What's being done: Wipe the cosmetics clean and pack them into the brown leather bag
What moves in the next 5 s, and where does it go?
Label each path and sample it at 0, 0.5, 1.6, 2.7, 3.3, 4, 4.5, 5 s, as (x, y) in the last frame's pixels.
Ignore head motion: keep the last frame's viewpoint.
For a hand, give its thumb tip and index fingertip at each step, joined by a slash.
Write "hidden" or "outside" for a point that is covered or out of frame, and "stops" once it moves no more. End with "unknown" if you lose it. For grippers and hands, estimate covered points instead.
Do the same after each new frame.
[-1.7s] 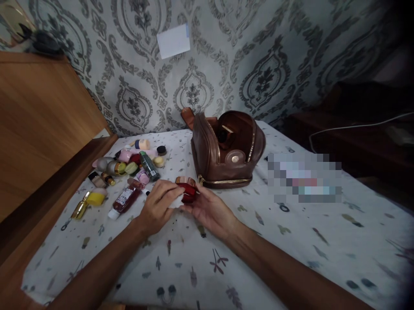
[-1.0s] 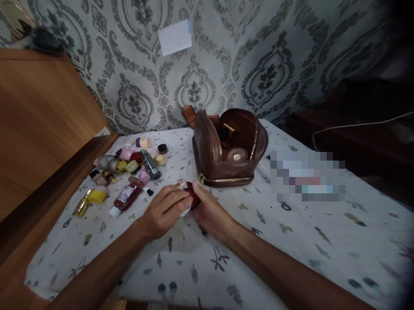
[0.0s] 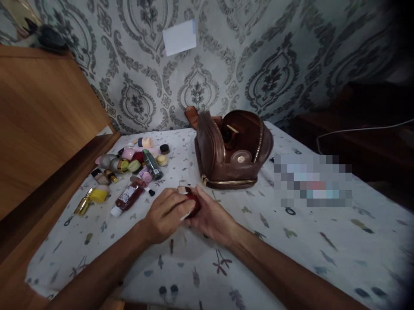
red cream jar with rose-gold lid: (190, 200) (181, 199) (179, 204) (183, 198) (187, 203) (185, 209) (193, 208) (180, 206)
white wipe: (183, 215) (169, 193) (166, 183) (172, 200) (177, 198) (179, 191) (176, 190) (173, 189)
left hand: (188, 210)/(197, 204) (166, 183)/(176, 179) (173, 177)/(175, 175) (175, 183)/(180, 183) (181, 187)/(185, 186) (183, 189)/(185, 188) (194, 204)/(197, 192) (178, 184)/(182, 182)
right hand: (191, 183)/(183, 191) (188, 192)/(178, 190) (187, 193)/(180, 191) (183, 202)/(179, 184) (177, 213)/(180, 194) (178, 213)/(181, 206) (183, 212)/(181, 202) (178, 222)/(172, 190)

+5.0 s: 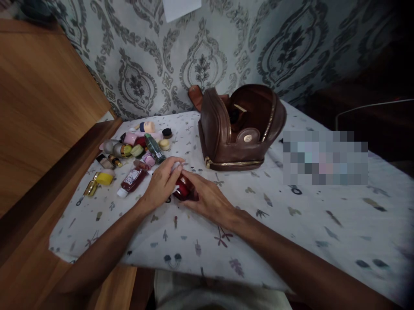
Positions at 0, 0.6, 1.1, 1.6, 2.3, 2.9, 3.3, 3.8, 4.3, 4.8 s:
red cream jar with rose-gold lid: (184, 187) (195, 181) (198, 170) (197, 173) (195, 182) (184, 184) (183, 182) (183, 174) (189, 182) (192, 174)
white wipe: (176, 170) (185, 191) (185, 176) (182, 170) (181, 188) (171, 182) (168, 180) (171, 178) (174, 177) (177, 176)
left hand: (181, 165)/(185, 163) (197, 187)/(205, 166) (195, 184)/(200, 163) (193, 186)/(198, 164) (197, 198)/(196, 176) (172, 164)/(184, 166) (167, 157)/(179, 168) (186, 177)/(186, 159) (181, 173)/(186, 167) (188, 182)/(183, 160)
right hand: (182, 202)/(175, 171) (183, 187)/(187, 173) (187, 173)/(193, 169) (184, 181)/(190, 168) (181, 184)/(182, 175) (189, 174)/(178, 180) (189, 170)/(176, 180) (185, 178)/(181, 172) (183, 189)/(183, 168) (181, 184)/(187, 166)

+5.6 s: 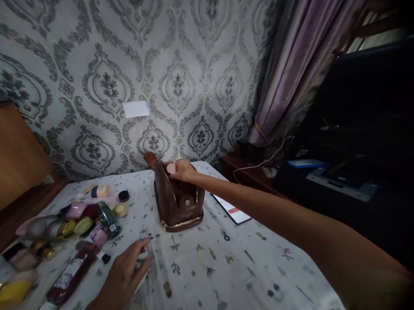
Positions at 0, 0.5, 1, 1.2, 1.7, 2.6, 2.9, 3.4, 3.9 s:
red cream jar with rose-gold lid: (171, 169) (173, 175) (175, 179) hidden hidden (173, 179) (173, 179) (172, 179) hidden
left hand: (149, 257)/(150, 242) (148, 260)/(154, 247) (147, 261)/(153, 248) (149, 255)/(152, 243) (186, 209)/(188, 195) (180, 215)/(187, 196) (179, 220)/(188, 196) (179, 218)/(189, 196) (180, 216)/(190, 196)
right hand: (169, 175)/(174, 171) (168, 180)/(169, 175) (171, 182)/(169, 176) (171, 183)/(170, 178) (169, 182)/(168, 178) (178, 179)/(177, 174) (178, 179)/(177, 175) (175, 180)/(173, 175) (170, 184)/(168, 179)

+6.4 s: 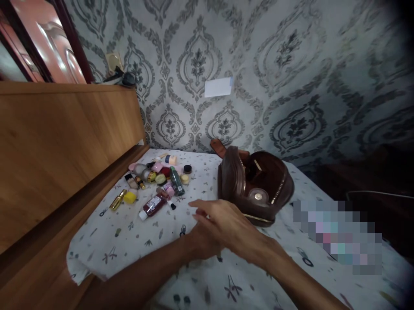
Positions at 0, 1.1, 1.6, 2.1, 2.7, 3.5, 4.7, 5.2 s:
frosted jar with gold lid: (140, 170) (140, 170) (140, 170) (147, 171) (158, 172) (210, 215) (203, 212) (204, 211)
left hand: (223, 230)/(229, 228) (137, 162)/(141, 158) unknown
right hand: (199, 215)/(190, 209) (204, 210)/(199, 210) (207, 212)/(200, 212) (204, 211)/(199, 211) (205, 209)/(197, 205) (211, 200)/(201, 205) (210, 214)/(203, 208) (211, 215)/(204, 206)

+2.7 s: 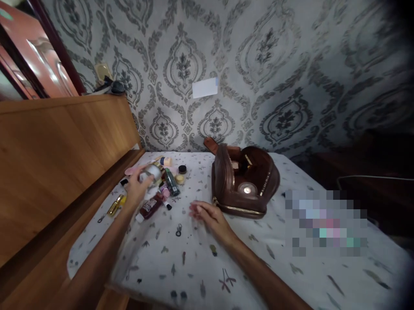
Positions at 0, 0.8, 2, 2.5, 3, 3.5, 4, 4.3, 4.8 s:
frosted jar with gold lid: (151, 175) (201, 212) (194, 210) (195, 209) (196, 210) (196, 207) (194, 206) stops
left hand: (151, 175)/(148, 166) (202, 197)/(206, 196) (193, 197)/(187, 206) (191, 196)/(195, 197) (196, 200)/(197, 196) (189, 192)/(191, 195) (192, 194)/(196, 194) (186, 189)/(193, 195) (180, 184)/(188, 196)
right hand: (196, 206)/(190, 204) (202, 197)/(194, 203) (200, 211)/(196, 206) (201, 212)/(196, 203) (203, 198)/(187, 209) (204, 209)/(192, 204) (205, 199)/(188, 214) (195, 210)/(196, 201) (200, 199)/(188, 210)

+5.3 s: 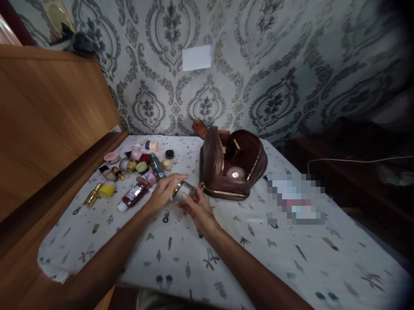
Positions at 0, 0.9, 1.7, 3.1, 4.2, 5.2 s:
white wipe: hidden (174, 191) (185, 188) (175, 192) (179, 200) (168, 194)
frosted jar with gold lid: (184, 193) (184, 188) (192, 183) (184, 194) (187, 202) (177, 202)
left hand: (177, 177)/(188, 178) (173, 174)/(176, 174) (188, 192)/(192, 178) (180, 178)/(180, 184) (182, 179)/(177, 187) (173, 173)/(170, 179)
right hand: (182, 193)/(187, 189) (186, 191)/(186, 185) (196, 185)/(191, 185) (176, 205)/(186, 177) (174, 213)/(181, 192) (174, 209)/(174, 188)

